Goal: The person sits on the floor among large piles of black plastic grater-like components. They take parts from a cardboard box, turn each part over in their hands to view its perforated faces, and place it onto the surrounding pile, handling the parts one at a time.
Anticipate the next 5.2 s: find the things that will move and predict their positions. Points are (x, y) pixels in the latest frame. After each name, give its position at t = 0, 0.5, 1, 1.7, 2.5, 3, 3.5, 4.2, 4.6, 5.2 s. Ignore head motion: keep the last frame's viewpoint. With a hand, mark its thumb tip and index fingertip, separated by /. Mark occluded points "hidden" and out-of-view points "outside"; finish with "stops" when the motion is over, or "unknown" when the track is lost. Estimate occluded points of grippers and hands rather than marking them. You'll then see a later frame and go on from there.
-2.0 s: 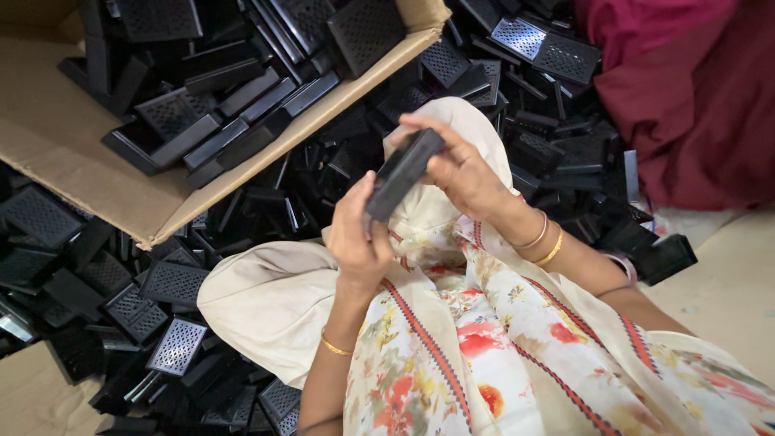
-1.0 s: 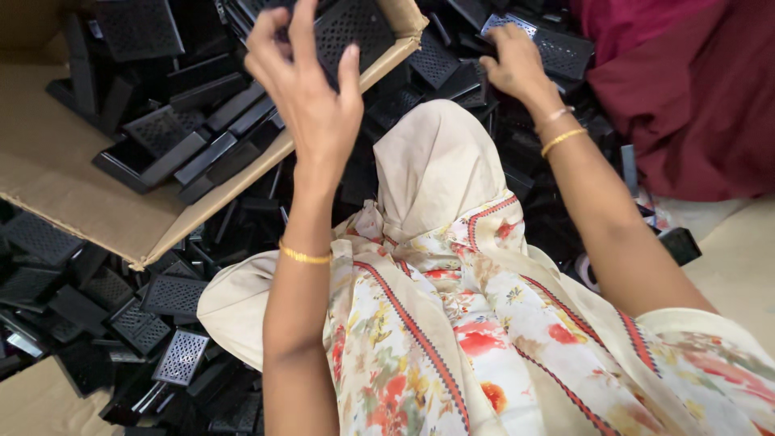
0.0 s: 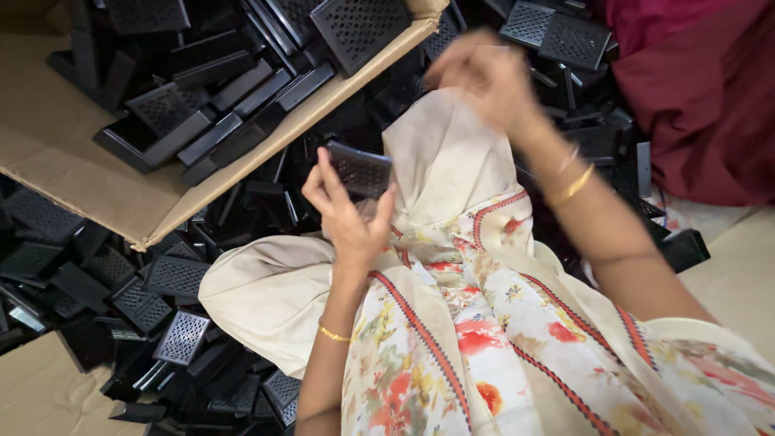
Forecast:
black perforated case half: (358, 170) (347, 189) (411, 180) (406, 173) hidden hidden hidden hidden hidden hidden
black perforated case half: (528, 23) outside (441, 158) (418, 178) hidden hidden hidden hidden hidden hidden
black perforated case half: hidden hidden hidden hidden hidden hidden hidden (390, 169) (369, 178) (395, 168)
left hand: (391, 189)/(320, 153) (377, 218)/(327, 184) (415, 223)/(396, 177) (404, 221)/(382, 179) (342, 70)/(370, 31) (344, 149)/(361, 115) (366, 193)/(378, 172) (414, 199)/(373, 159) (395, 199)/(354, 168) (422, 203)/(384, 163)
right hand: (445, 90)/(448, 78) (516, 8)/outside (450, 200)/(427, 122) (434, 163)/(418, 118) (466, 82)/(468, 56) unknown

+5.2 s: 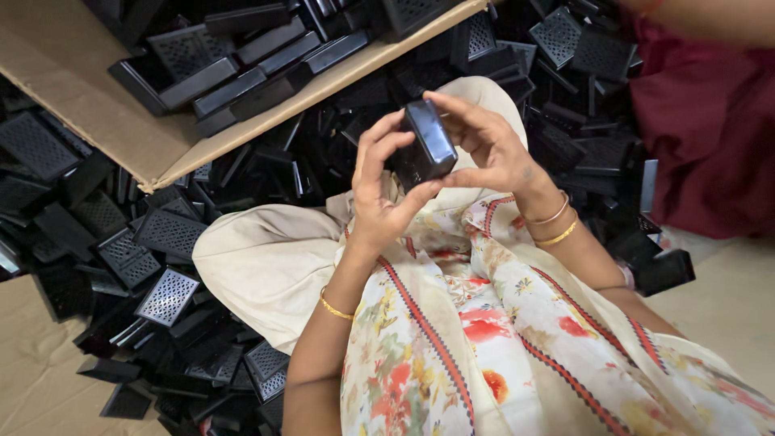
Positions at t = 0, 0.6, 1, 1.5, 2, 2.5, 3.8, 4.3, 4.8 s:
black perforated case half: (420, 143) (426, 167) (419, 178) (436, 143) (415, 145) (456, 210) (399, 209) stops
black perforated case half: hidden hidden hidden hidden hidden hidden (312, 140) (309, 145) (390, 148)
left hand: (441, 183)/(410, 137) (445, 208)/(412, 163) (447, 215)/(411, 173) (441, 202)/(415, 147) (383, 171)/(370, 146) (439, 213)/(432, 193) (311, 160)/(300, 138) (290, 178)/(293, 145) (392, 190)/(376, 151)
right hand: (444, 187)/(429, 94) (452, 207)/(434, 116) (454, 212)/(433, 122) (458, 162)/(457, 75) (447, 147)/(448, 112) (454, 143)/(455, 115) (385, 14)/outside (434, 10)/outside (422, 178)/(401, 89)

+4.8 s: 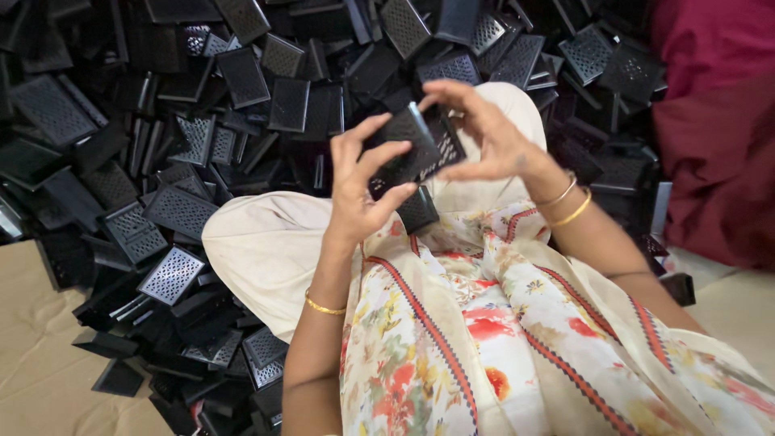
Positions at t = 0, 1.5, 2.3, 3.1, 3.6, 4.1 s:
black perforated case half: (415, 208) (411, 224) (368, 177) (344, 178) (344, 178) hidden
black perforated case half: (414, 145) (409, 207) hidden hidden hidden hidden
black perforated case half: hidden hidden hidden (410, 79) (413, 114) (390, 150)
black perforated case half: hidden hidden hidden (254, 72) (210, 86) (373, 149)
left hand: (412, 188)/(401, 147) (418, 245)/(401, 211) (367, 189)/(346, 152) (283, 92)/(260, 80) (210, 101)/(193, 98) (371, 128)/(353, 106)
right hand: (443, 178)/(432, 87) (418, 236)/(419, 204) (409, 121)/(380, 94) (415, 59)/(412, 35) (417, 79)/(396, 72) (400, 109)/(367, 92)

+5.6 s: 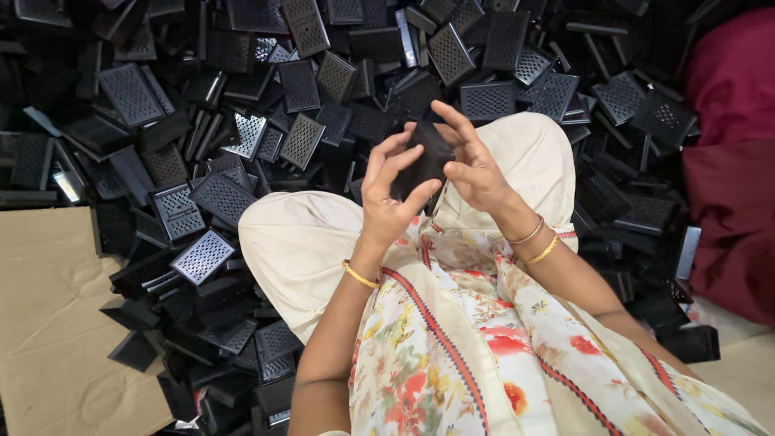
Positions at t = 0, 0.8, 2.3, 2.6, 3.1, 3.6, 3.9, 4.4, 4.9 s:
black perforated case half: hidden hidden (416, 144) (446, 134) (473, 140) (479, 150) (457, 147) (442, 132) (449, 143)
black perforated case half: hidden hidden hidden hidden hidden hidden (355, 93) (424, 140) (432, 149)
left hand: (438, 184)/(419, 150) (407, 177)/(393, 154) (363, 167)/(374, 159) (364, 174)/(372, 161) (395, 142)/(393, 123) (380, 109)/(367, 99) (374, 92)/(362, 93) (443, 171)/(425, 140) (443, 190)/(431, 143)
right hand: (448, 169)/(436, 103) (444, 150)/(442, 133) (424, 167)/(424, 153) (451, 135)/(434, 119) (507, 109)/(467, 105) (504, 123)/(474, 112) (474, 130)/(462, 113) (442, 159)/(450, 108) (450, 177)/(457, 103)

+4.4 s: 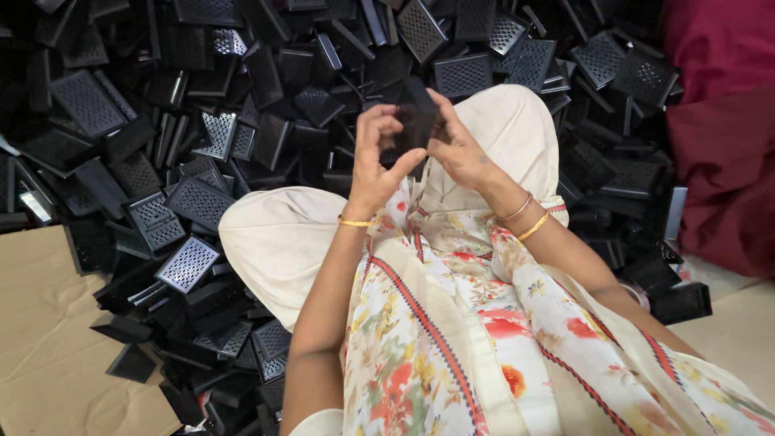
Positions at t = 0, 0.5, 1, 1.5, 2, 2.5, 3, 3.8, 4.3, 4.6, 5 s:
black perforated case half: (415, 115) (422, 127) (431, 123) (373, 159) (360, 191) (360, 191) (360, 191) (360, 191) hidden hidden hidden
black perforated case half: (401, 124) (409, 132) (423, 119) (372, 163) (358, 193) hidden hidden hidden hidden hidden hidden
black perforated case half: hidden hidden hidden hidden (448, 76) (379, 121) (309, 150) (334, 141) (379, 153) (373, 153) (375, 145)
black perforated case half: hidden hidden hidden hidden hidden hidden hidden (377, 99) (399, 136) (393, 141) (380, 148)
left hand: (422, 154)/(401, 124) (423, 174)/(405, 127) (418, 165)/(398, 127) (353, 180)/(338, 159) (342, 187)/(327, 172) (376, 149)/(373, 125) (296, 171)/(311, 148) (352, 185)/(323, 149) (387, 198)/(370, 156) (384, 199)/(367, 157) (370, 168)/(346, 141)
right hand: (420, 142)/(425, 87) (429, 160)/(430, 81) (456, 114)/(439, 72) (413, 151)/(408, 122) (464, 87)/(451, 53) (386, 119)/(382, 109) (365, 38)/(377, 9) (403, 131)/(390, 84) (407, 183)/(378, 101) (401, 185)/(372, 99) (400, 135)/(382, 97)

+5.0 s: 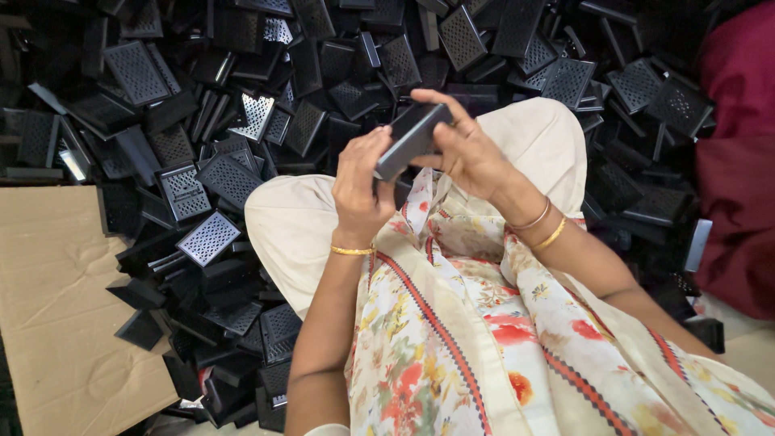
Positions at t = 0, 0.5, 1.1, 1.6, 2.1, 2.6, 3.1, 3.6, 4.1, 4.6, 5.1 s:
black perforated case half: (411, 139) (388, 185) (386, 199) (386, 199) (386, 199) hidden hidden hidden hidden hidden hidden
black perforated case half: (415, 143) (390, 185) (388, 193) (388, 193) (388, 193) hidden hidden hidden hidden hidden hidden
black perforated case half: hidden hidden (312, 123) (322, 127) (361, 126) (409, 135) (424, 134) (424, 135) (424, 147) (382, 196) (377, 194)
black perforated case half: hidden hidden (409, 108) (368, 54) (395, 126) (424, 124) (441, 126) (427, 139) (426, 144) (384, 192) (380, 192)
left hand: (402, 161)/(384, 131) (380, 186)/(370, 165) (324, 142)/(308, 124) (332, 144)/(314, 126) (362, 140)/(350, 116) (419, 170)/(405, 131) (432, 171)/(423, 133) (426, 152)/(408, 123) (402, 165)/(392, 130) (375, 213)/(363, 184) (379, 220)/(361, 165)
right hand: (436, 133)/(421, 96) (414, 184)/(416, 152) (404, 118)/(403, 94) (355, 66)/(367, 40) (418, 127)/(413, 109) (426, 157)/(416, 82) (433, 174)/(435, 76) (448, 145)/(443, 111) (441, 155)/(447, 125) (395, 219)/(406, 196) (384, 229)/(383, 169)

